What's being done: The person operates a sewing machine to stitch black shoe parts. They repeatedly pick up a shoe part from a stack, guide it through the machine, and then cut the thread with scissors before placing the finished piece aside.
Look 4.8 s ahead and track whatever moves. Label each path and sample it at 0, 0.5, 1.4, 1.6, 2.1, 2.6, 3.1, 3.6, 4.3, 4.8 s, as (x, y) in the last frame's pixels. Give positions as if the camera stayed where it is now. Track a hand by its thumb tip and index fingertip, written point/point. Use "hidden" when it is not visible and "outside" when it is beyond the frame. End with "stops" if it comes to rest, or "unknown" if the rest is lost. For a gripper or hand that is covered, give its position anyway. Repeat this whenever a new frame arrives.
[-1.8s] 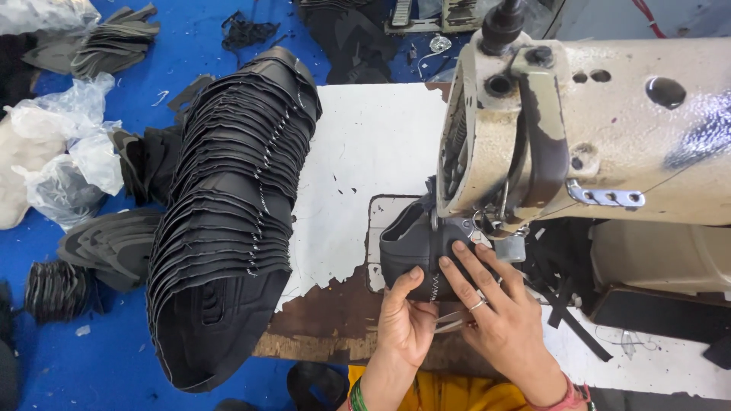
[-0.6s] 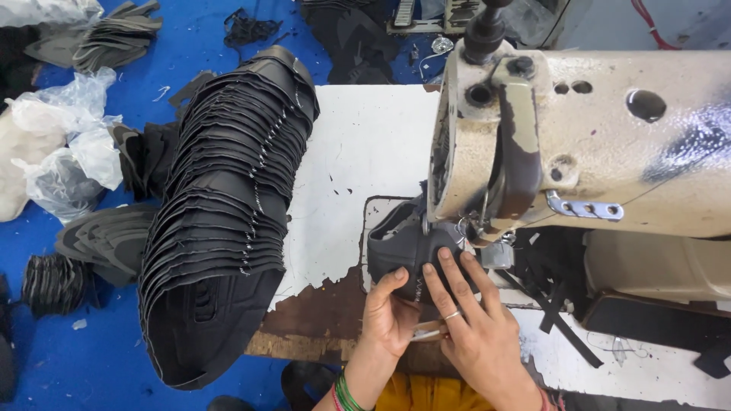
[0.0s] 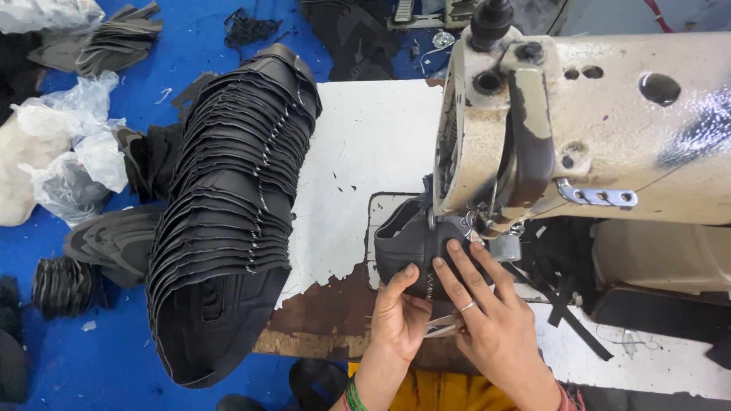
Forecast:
black shoe upper with heel strap: (420, 249) (420, 247) (411, 228) (412, 227) (410, 218) (409, 205) (400, 194) stops
black shoe upper with zigzag seam: (215, 321) (215, 321) (215, 321) (215, 321) (215, 321) (215, 321) (215, 321) (215, 321) (208, 336) (165, 373)
small metal thread scissors: (443, 325) (443, 323) (440, 298) (443, 293) (453, 288) (480, 332) (498, 362) (481, 356) hidden hidden
left hand: (413, 270)/(407, 255) (415, 269)/(408, 252) (412, 244)/(405, 228) (413, 242)/(405, 225) (415, 235)/(405, 217) (414, 222)/(403, 213) (379, 293)/(381, 295) (311, 309)/(312, 313) (238, 284)/(225, 274) (222, 343)/(192, 347)
right hand: (471, 317)/(438, 260) (470, 314)/(439, 256) (466, 293)/(439, 238) (470, 284)/(451, 241) (483, 276)/(456, 230) (485, 267)/(462, 225) (512, 346)/(504, 320) (494, 366)/(485, 330) unknown

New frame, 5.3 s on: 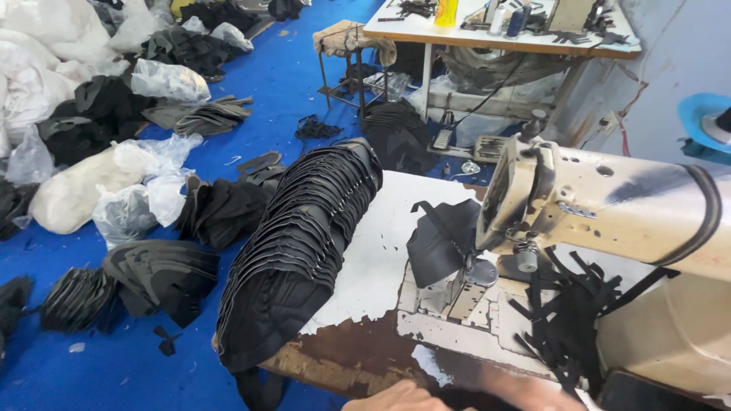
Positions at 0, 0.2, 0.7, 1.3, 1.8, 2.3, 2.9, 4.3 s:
black shoe upper with heel strap: (443, 240) (443, 240) (443, 240) (443, 240) (443, 240) (459, 205) (478, 162) hidden
black shoe upper with zigzag seam: (463, 400) (477, 369) (477, 307) (471, 290) (462, 291) (468, 286) stops
left hand: outside/(463, 409) (479, 401)/(476, 389) (459, 274)/(455, 276) (455, 251)/(454, 252) (454, 225)/(450, 215) (479, 187)/(476, 166) (488, 163)/(485, 148) (518, 349)/(519, 338)
right hand: (528, 381)/(515, 366) (534, 410)/(525, 405) (494, 290)/(495, 279) (490, 269)/(490, 263) (526, 288)/(522, 274) (542, 245)/(531, 226) (531, 268)/(525, 246) (514, 398)/(513, 390)

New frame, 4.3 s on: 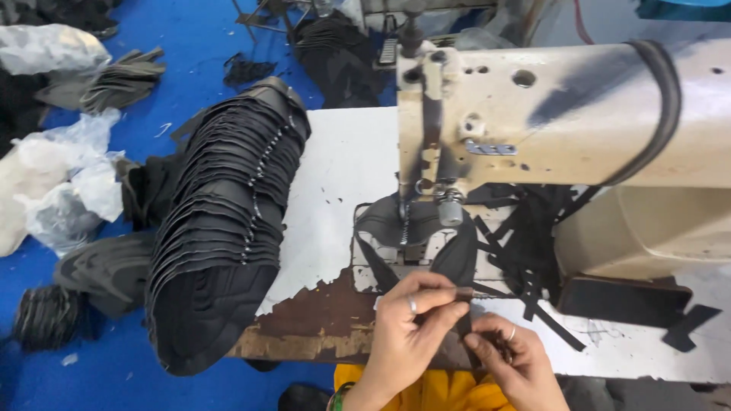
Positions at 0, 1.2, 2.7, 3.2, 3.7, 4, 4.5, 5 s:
black shoe upper with zigzag seam: (413, 237) (401, 242) (400, 239) (395, 238) (397, 234) (397, 230) (399, 237) (399, 230)
small metal thread scissors: (480, 295) (409, 281) (402, 280) (405, 279) (413, 276) (420, 271) (434, 268) (424, 274)
narrow black fabric strip: (466, 331) (395, 246) (398, 244) (397, 245) (399, 241) (399, 235) (406, 224) (402, 270)
left hand: (461, 307)/(462, 294) (390, 234)/(384, 235) (393, 232)/(386, 202) (392, 227)/(384, 197) (396, 221)/(389, 189) (396, 218)/(388, 185) (398, 248)/(406, 232) (400, 254)/(402, 244)
right hand: (476, 341)/(473, 333) (426, 263)/(410, 232) (427, 275)/(401, 229) (426, 269)/(402, 226) (432, 264)/(405, 221) (424, 251)/(407, 218) (422, 239)/(416, 226) (422, 242)/(414, 228)

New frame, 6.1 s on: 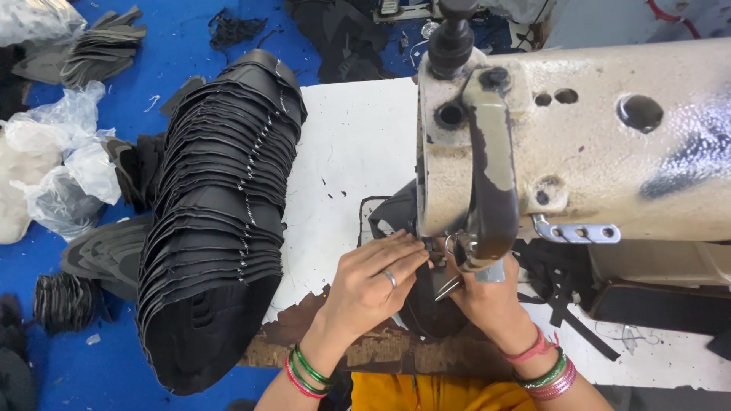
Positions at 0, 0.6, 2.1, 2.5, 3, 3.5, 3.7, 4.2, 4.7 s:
black shoe upper with zigzag seam: (420, 249) (408, 257) (399, 233) (410, 256) (411, 257) (408, 246) (407, 240) (404, 241) (401, 232)
small metal thread scissors: (449, 288) (451, 292) (494, 306) (474, 311) (448, 318) (447, 306) (447, 299) (447, 318) (442, 305)
left hand: (416, 266)/(425, 254) (404, 190)/(399, 156) (385, 220)/(380, 201) (408, 275)/(400, 251) (408, 276)/(407, 255) (409, 268)/(407, 248) (411, 262)/(404, 243) (408, 264)/(403, 242) (406, 251)/(398, 230)
right hand: (449, 265)/(440, 240) (458, 265)/(441, 240) (495, 290)/(482, 263) (451, 310)/(437, 280) (461, 291)/(437, 256) (463, 286)/(435, 246) (468, 288)/(438, 239) (474, 291)/(446, 261) (470, 298)/(443, 251)

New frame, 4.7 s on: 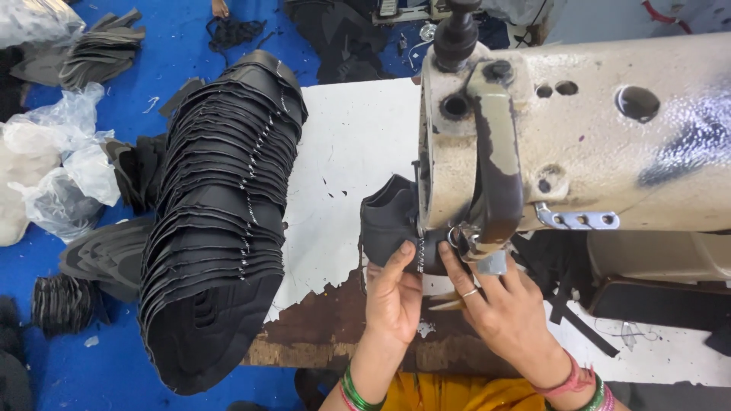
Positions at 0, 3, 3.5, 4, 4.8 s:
black shoe upper with zigzag seam: (403, 228) (408, 180) stops
black shoe upper with zigzag seam: (209, 331) (197, 351) (193, 410) outside (449, 314)
left hand: (407, 248)/(400, 228) (252, 273)/(226, 269) (272, 356)/(238, 339) outside (423, 270)/(425, 266)

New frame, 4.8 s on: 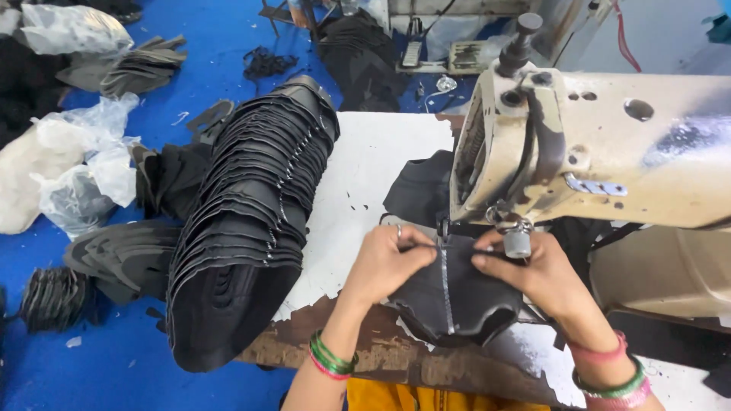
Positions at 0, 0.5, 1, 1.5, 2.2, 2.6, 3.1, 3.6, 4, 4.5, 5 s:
black shoe upper with zigzag seam: (420, 192) (420, 192) (420, 192) (435, 143) (429, 159) (435, 157) (420, 90) hidden hidden hidden hidden
black shoe upper with zigzag seam: (455, 288) (452, 267) (451, 259) (461, 250) stops
narrow black fabric strip: hidden hidden hidden hidden hidden hidden hidden hidden (549, 237) (467, 286) (426, 274)
left hand: (432, 254)/(434, 253) (427, 227)/(428, 227) (429, 209)/(434, 208) (448, 143)/(442, 112) (461, 144)/(451, 124) (470, 139)/(458, 123) (445, 81)/(431, 69) (414, 142)/(410, 121) (454, 288)/(460, 284) (488, 301)/(494, 296) (420, 279)/(420, 273)
right hand: (479, 265)/(481, 252) (478, 241)/(482, 226) (489, 235)/(491, 221) (535, 232)/(541, 202) (525, 212)/(518, 201) (519, 223)/(500, 206) (525, 208)/(509, 189) (524, 275)/(528, 256) (535, 270)/(550, 254) (529, 300)/(531, 276) (521, 317)/(512, 297)

